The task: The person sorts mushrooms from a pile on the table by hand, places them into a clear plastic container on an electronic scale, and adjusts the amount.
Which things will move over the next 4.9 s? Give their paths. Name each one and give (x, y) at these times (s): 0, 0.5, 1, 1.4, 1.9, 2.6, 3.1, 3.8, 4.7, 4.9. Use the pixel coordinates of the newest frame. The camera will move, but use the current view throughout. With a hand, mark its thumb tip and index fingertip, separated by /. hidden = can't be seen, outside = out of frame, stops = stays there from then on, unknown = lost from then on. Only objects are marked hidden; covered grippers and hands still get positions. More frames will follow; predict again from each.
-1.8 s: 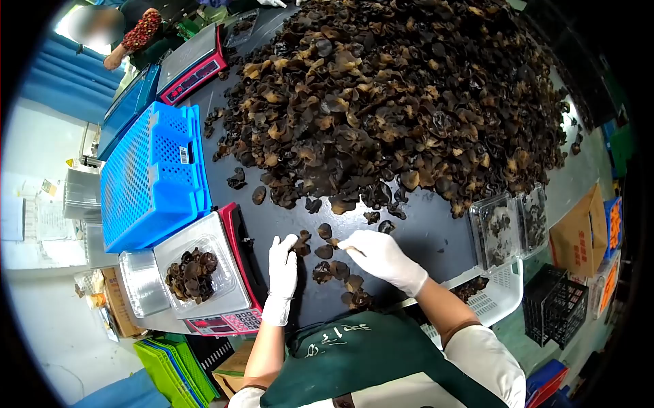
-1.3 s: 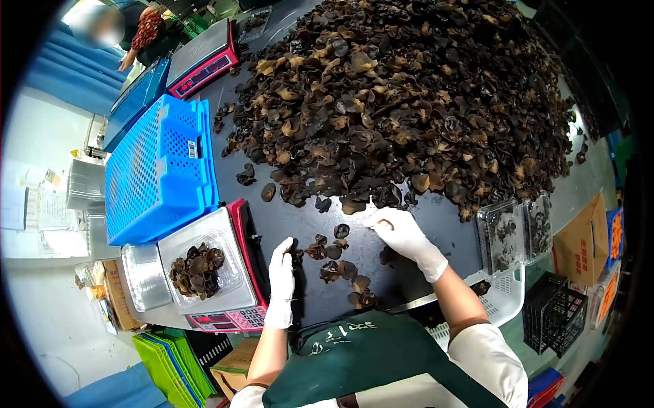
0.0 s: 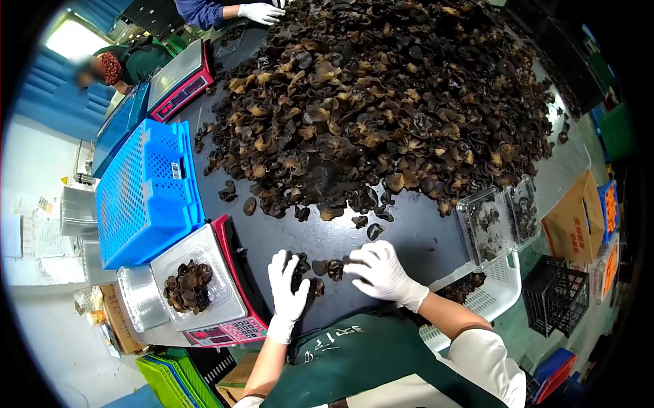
handful of dark mushrooms: (327, 270) (333, 264) (408, 231) (417, 230) (387, 237) (186, 289) (177, 290) hidden hidden hidden
left hand: (310, 282)/(296, 258) (333, 277)/(328, 254) (350, 249)/(350, 233) (378, 244)/(379, 236) (357, 275)/(359, 269) (205, 302)/(182, 275) (183, 326)/(155, 280) (208, 306)/(190, 266) (205, 313)/(179, 271) (189, 316)/(160, 280)
right hand: (357, 283)/(349, 267) (340, 266)/(337, 258) (417, 208)/(404, 210) (428, 210)/(416, 209) (375, 235)/(378, 229) (188, 301)/(177, 269) (271, 251)/(268, 239) (214, 288)/(211, 276) (204, 285)/(199, 278) (225, 260)/(225, 251)

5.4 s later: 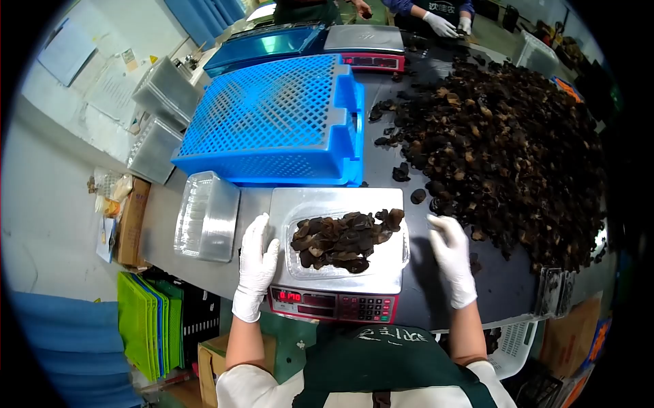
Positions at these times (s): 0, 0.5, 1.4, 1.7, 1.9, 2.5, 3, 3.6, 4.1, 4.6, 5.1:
clear plastic container: (345, 241) (347, 240) (345, 237) (342, 219) (318, 177) (243, 94) stops
clear plastic container: hidden hidden hidden hidden hidden hidden (211, 212) (229, 223) (337, 239) (342, 240) (342, 244)
few dark mushroom pieces: (468, 257) (468, 257) (468, 257) (468, 257) (468, 257) (468, 257) (461, 257) (442, 250) (402, 243) (354, 245) (354, 245)
left hand: (275, 243)/(265, 217) (351, 270)/(351, 235) (295, 252)/(293, 237) (286, 234)/(285, 221) (262, 196)/(261, 186) (224, 153)/(214, 146) (204, 214)/(204, 216) (259, 238)/(263, 235) (354, 281)/(358, 272) (344, 282)/(342, 275) (455, 246)/(452, 221)
right hand: (432, 234)/(433, 219) (392, 247)/(388, 234) (403, 259)/(403, 239) (402, 240)/(403, 218) (377, 188)/(379, 164) (373, 190)/(369, 174) (470, 270)/(466, 262) (425, 259)/(447, 234) (389, 245)/(390, 234) (463, 200)/(471, 183) (489, 255)/(490, 254)

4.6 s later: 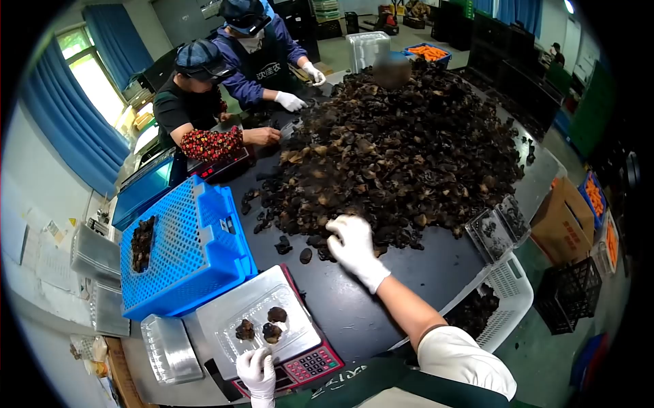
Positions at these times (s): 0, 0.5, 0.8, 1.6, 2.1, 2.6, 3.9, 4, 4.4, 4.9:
handful of dark mushrooms: hidden hidden hidden (374, 291) (375, 292) (378, 283) (389, 281) (392, 277) (393, 256) (393, 256)
left hand: (270, 355)/(264, 351) (348, 279)/(331, 263) (326, 246)/(308, 237) (374, 325)/(377, 319) (354, 267)/(351, 259) (381, 291)/(378, 283) (364, 289)/(365, 287) (369, 296)/(370, 292) (361, 251)/(358, 237) (343, 308)/(346, 301)
right hand: (330, 241)/(329, 223) (389, 264)/(389, 262) (391, 243)/(393, 217) (387, 281)/(381, 270) (453, 280)/(444, 277) (418, 269)/(412, 259) (408, 257)/(404, 245) (394, 265)/(391, 246) (391, 256)/(387, 250) (380, 254)/(376, 249)

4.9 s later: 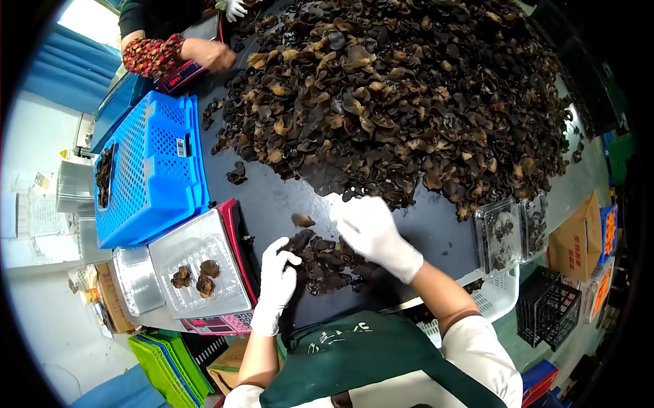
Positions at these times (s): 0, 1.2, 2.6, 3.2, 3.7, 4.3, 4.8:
handful of dark mushrooms: (329, 265) (329, 265) (324, 258) (319, 269) (343, 264) (326, 266) (179, 328)
left hand: (288, 270)/(293, 264) (296, 286)/(293, 284) (273, 289)/(279, 284) (274, 273)/(273, 250) (341, 288)/(324, 240) (323, 276)/(318, 253) (236, 300)/(217, 281)
right hand: (340, 225)/(337, 217) (334, 238)/(329, 230) (302, 281)/(296, 277) (372, 248)/(360, 241) (370, 245)/(358, 232) (347, 275)/(337, 228) (344, 259)/(330, 248)

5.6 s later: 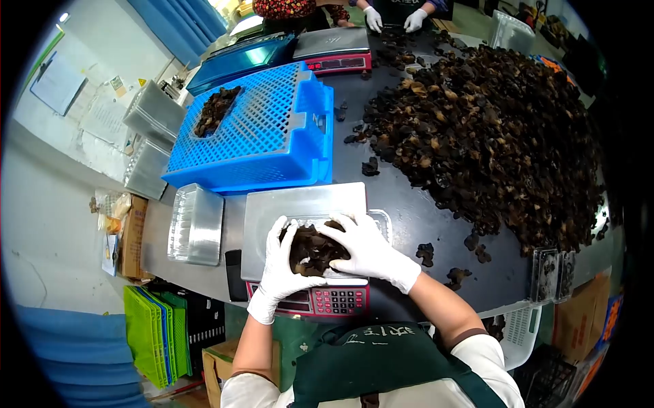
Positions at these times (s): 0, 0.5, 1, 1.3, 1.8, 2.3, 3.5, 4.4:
handful of dark mushrooms: (315, 251) (334, 242) (344, 241) (345, 241) (347, 246) (339, 238) stops
left hand: (325, 282)/(295, 224) (326, 272)/(315, 224) (327, 231)/(329, 198) (334, 222)/(342, 205) (369, 222)/(373, 206) (330, 245)/(341, 228) (370, 296)/(366, 288) (315, 249)/(301, 220)
right hand: (334, 262)/(321, 227) (443, 260)/(451, 239) (401, 291)/(403, 278) (420, 259)/(426, 247) (425, 248)/(431, 236) (343, 245)/(347, 212) (369, 296)/(364, 271) (363, 264)/(369, 221)

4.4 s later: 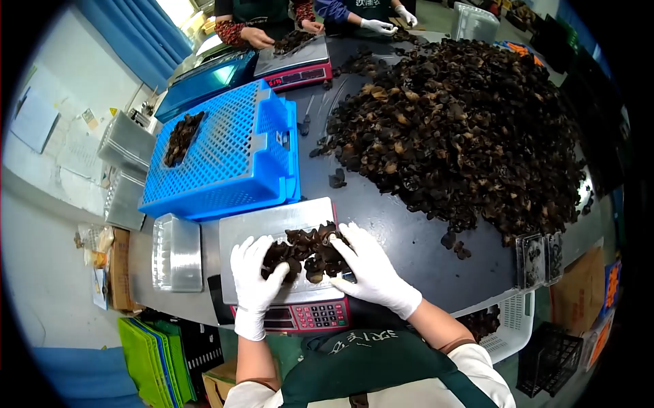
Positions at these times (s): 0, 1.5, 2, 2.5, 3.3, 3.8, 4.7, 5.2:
clear plastic container: (183, 139) (183, 139) (183, 139) (183, 139) (183, 139) (183, 139) (164, 171) (156, 217)
clear plastic container: (301, 255) (306, 257) (305, 256) (260, 195) (208, 136) stops
handful of dark mushrooms: (306, 253) (302, 257) (303, 256) (256, 194) (206, 137) stops
left hand: (287, 268)/(269, 242) (231, 275)/(224, 262) (259, 273)/(257, 262) (214, 221)/(213, 212) (188, 212)/(180, 203) (170, 209)/(165, 208) (158, 200)/(159, 201) (160, 257)/(153, 235)
right hand: (335, 279)/(334, 237) (387, 259)/(382, 246) (364, 264)/(362, 245) (310, 188)/(306, 172) (379, 219)/(371, 212) (388, 284)/(385, 281) (389, 281)/(385, 282) (398, 272)/(394, 270)

